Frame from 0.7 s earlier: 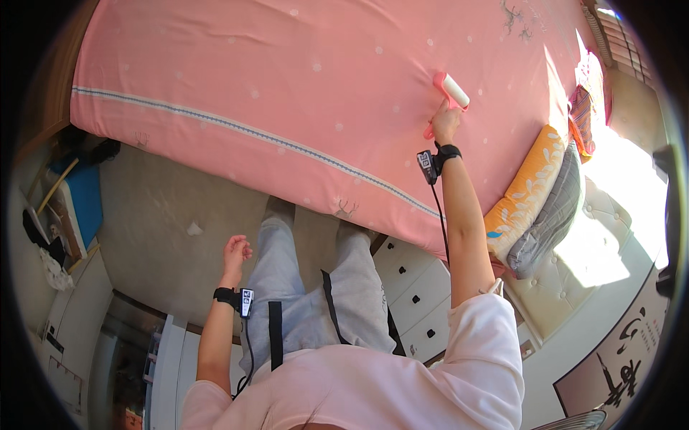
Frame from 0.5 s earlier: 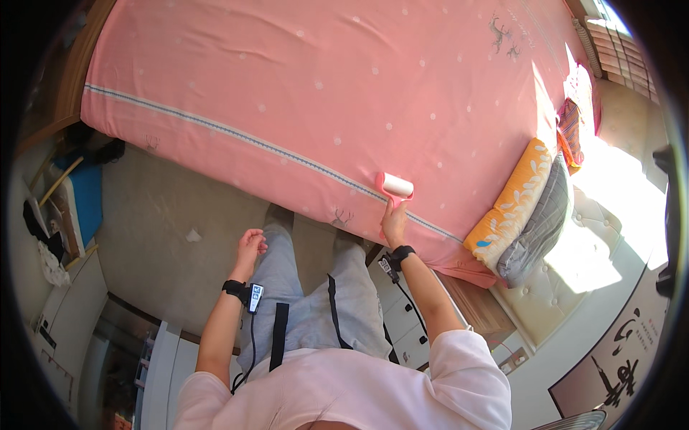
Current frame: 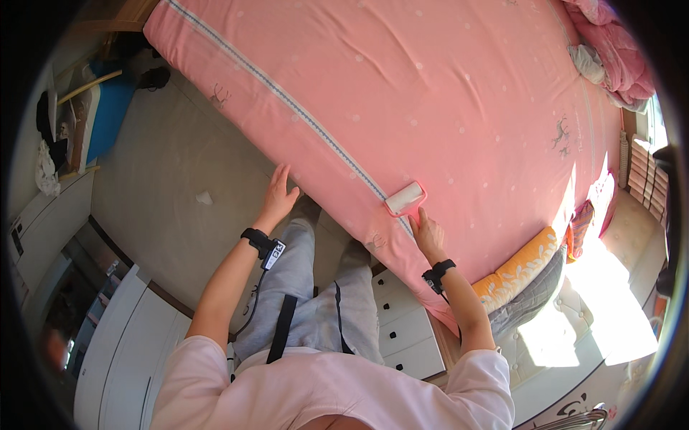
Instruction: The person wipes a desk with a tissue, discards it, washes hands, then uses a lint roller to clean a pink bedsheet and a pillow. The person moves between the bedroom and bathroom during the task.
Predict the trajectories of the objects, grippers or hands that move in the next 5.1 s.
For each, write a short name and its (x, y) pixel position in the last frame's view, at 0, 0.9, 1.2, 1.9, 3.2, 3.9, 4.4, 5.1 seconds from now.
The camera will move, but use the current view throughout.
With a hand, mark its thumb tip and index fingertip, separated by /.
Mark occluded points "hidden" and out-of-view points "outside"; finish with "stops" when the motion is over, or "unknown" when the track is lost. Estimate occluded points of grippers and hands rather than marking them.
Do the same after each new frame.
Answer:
pink lint roller: (407, 202) (385, 225) (296, 123) (345, 134) outside (510, 164) (451, 9) (393, 7)
left hand: (293, 188)/(287, 165) (260, 257)/(253, 249) (258, 253)/(254, 246) (242, 245)/(241, 238) (214, 224)/(209, 217) (225, 212)/(216, 194) (236, 213)/(229, 199) (260, 204)/(249, 193)
right hand: (409, 217)/(419, 209) (386, 232)/(396, 228) (303, 140)/(313, 134) (349, 149)/(361, 144) outside (511, 176)/(516, 169) (459, 16)/(466, 16) (402, 16)/(410, 11)

